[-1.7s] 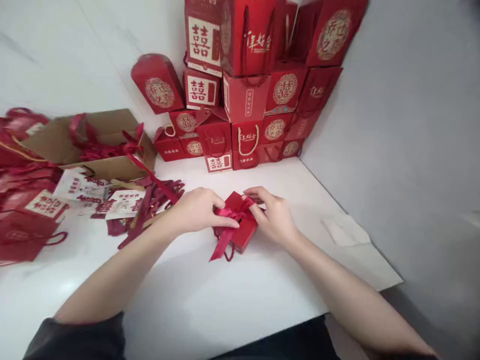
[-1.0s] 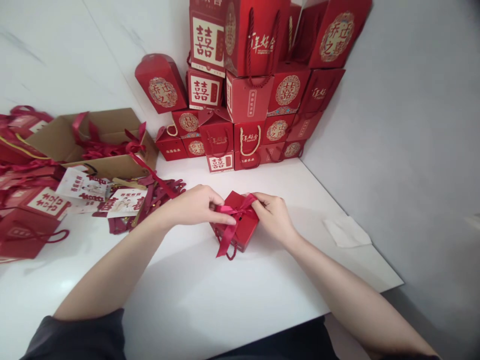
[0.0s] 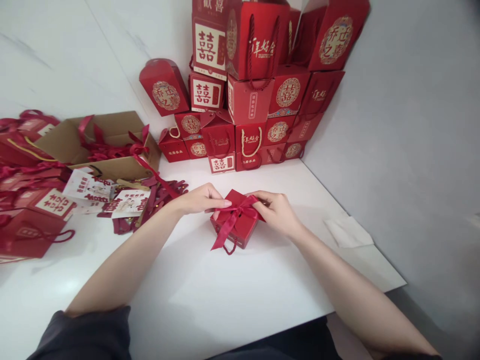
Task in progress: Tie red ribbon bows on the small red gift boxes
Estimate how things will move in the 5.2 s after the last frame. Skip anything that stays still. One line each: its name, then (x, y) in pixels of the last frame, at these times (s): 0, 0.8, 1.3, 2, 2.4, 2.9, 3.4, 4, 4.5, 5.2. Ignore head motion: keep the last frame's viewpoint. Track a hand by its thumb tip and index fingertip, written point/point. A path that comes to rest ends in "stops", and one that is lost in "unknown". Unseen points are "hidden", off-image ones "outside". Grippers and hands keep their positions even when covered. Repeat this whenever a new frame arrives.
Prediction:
small red gift box with ribbon bow: (235, 219) (238, 220) (237, 220) (237, 220) (236, 222) (238, 208) (244, 218) (241, 218) (243, 220) (241, 224)
left hand: (231, 205)/(218, 219) (234, 205)/(216, 219) (233, 203)/(215, 217) (226, 229)/(220, 203) (229, 238)/(202, 242) (225, 208)/(212, 214) (223, 223)/(216, 224) (229, 213)/(222, 207) (249, 210)/(244, 208) (240, 220)/(240, 196)
right hand: (253, 201)/(245, 203) (252, 206)/(256, 221) (262, 205)/(278, 218) (255, 200)/(252, 210) (248, 210)/(246, 217) (249, 198)/(253, 212) (255, 202)/(264, 210) (254, 194)/(253, 205) (250, 199)/(252, 206) (269, 180)/(262, 181)

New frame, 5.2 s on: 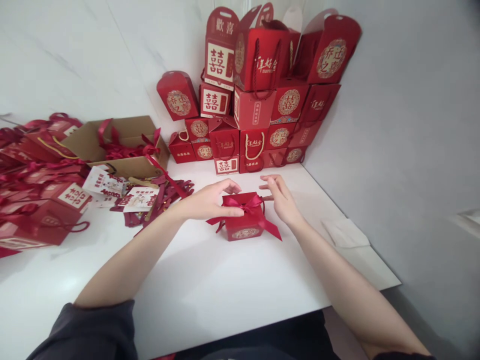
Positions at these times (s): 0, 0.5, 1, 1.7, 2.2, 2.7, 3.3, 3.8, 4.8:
small red gift box with ribbon bow: (243, 217) (221, 209) outside outside hidden hidden hidden hidden hidden
small red gift box with gold emblem: (178, 97) (178, 97) (178, 97) (178, 97) (178, 97) (177, 93) (180, 144) (233, 202) (234, 202)
left hand: (243, 214)/(243, 193) (216, 218)/(211, 177) outside (55, 153)/outside (187, 137)/(187, 135) (192, 95)/(157, 72) (184, 166)/(142, 121) (228, 225)/(228, 206) (227, 222)/(212, 198)
right hand: (270, 179)/(263, 181) (269, 182)/(263, 185) (269, 182)/(263, 189) (264, 185)/(259, 192) (259, 187)/(257, 194) (260, 186)/(258, 192) (258, 188)/(257, 192) (248, 204)/(249, 180) (252, 205)/(239, 187)

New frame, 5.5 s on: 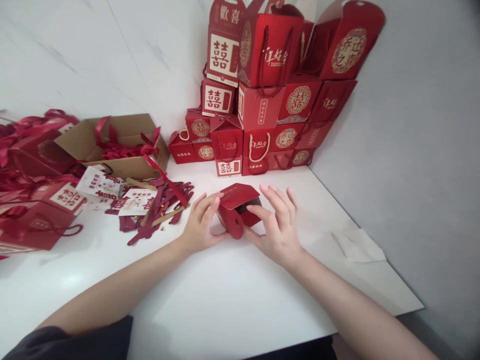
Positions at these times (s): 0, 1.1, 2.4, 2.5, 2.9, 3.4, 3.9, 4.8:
small red gift box with gold emblem: (239, 208) (238, 211) (236, 212) (236, 212) (236, 214) (232, 226) (232, 226) (241, 213)
red satin ribbon: (167, 180) (167, 180) (166, 183) (166, 183) (141, 161) (188, 218) (238, 211) (334, 215)
left hand: (232, 232)/(219, 200) (233, 233)/(229, 207) unknown
right hand: (245, 220)/(249, 211) (258, 210)/(245, 197) (248, 217)/(238, 204) (248, 217)/(239, 204) (249, 204)/(239, 190) (210, 191)/(186, 187) (263, 150)/(248, 159) (359, 113)/(346, 133)

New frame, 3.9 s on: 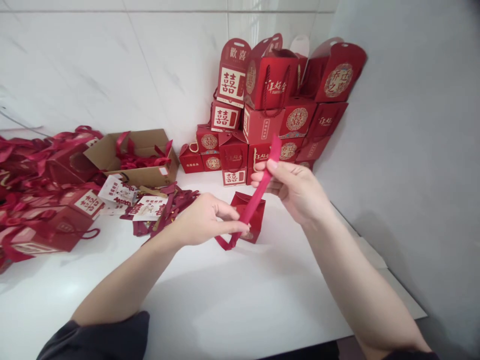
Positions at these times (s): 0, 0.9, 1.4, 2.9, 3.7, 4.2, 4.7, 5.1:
small red gift box with gold emblem: (248, 218) (249, 216) (248, 214) (236, 227) stops
red satin ribbon: (250, 210) (329, 217) (296, 231) (289, 235) (281, 238) stops
left hand: (249, 228)/(245, 236) (267, 230)/(243, 194) (258, 237)/(240, 186) (239, 223)/(243, 212) (235, 208)/(233, 196) (223, 217)/(226, 198) (220, 218)/(225, 199) (226, 215)/(222, 210)
right hand: (268, 162)/(255, 169) (346, 133)/(337, 148) (258, 194)/(261, 202) (250, 217)/(260, 231) (241, 203)/(233, 194) (249, 204)/(240, 213) (247, 208)/(236, 217) (242, 210)/(230, 218)

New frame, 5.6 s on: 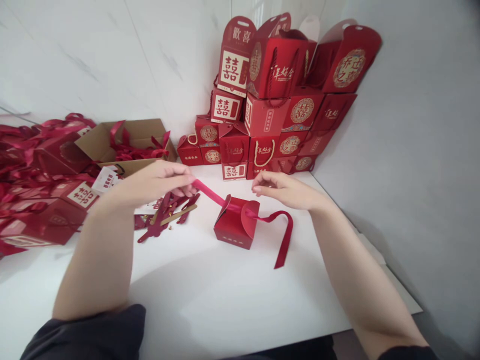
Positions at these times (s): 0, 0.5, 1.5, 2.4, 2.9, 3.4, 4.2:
red satin ribbon: (255, 216) (253, 217) (236, 211) (243, 211) (242, 210) (256, 202) (245, 197)
left hand: (195, 180)/(188, 192) (220, 205)/(217, 194) (198, 220)/(186, 227) (206, 228)/(204, 229) (177, 220)/(174, 225) (186, 140)/(187, 134) (257, 182)/(249, 154)
right hand: (257, 189)/(254, 192) (264, 225)/(259, 217) (279, 208)/(275, 212) (263, 211)/(266, 218) (299, 186)/(302, 189) (305, 140)/(307, 147) (259, 167)/(252, 172)

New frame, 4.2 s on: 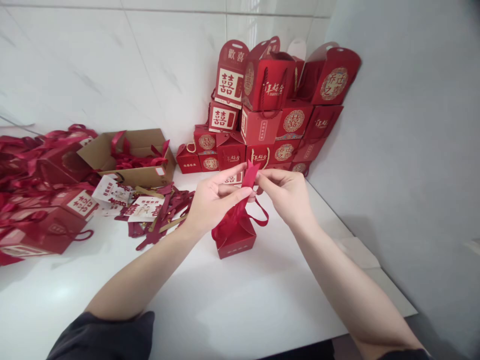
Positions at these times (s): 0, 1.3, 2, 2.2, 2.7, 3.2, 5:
small red gift box with gold emblem: (235, 233) (235, 233) (238, 235) (240, 235) (245, 236) (244, 236) hidden
red satin ribbon: (241, 203) (239, 207) (254, 173) (256, 174) (261, 171) (257, 181) (191, 237)
left hand: (253, 189)/(245, 163) (251, 192)/(251, 194) (231, 229)/(235, 218) (236, 235)/(240, 220) (240, 232)/(246, 230) (245, 229)/(248, 230) unknown
right hand: (255, 174)/(248, 179) (246, 182)/(248, 190) (283, 131)/(273, 141) (278, 138)/(271, 147) (278, 135)/(277, 146) (276, 141)/(273, 143) (209, 252)/(206, 259)

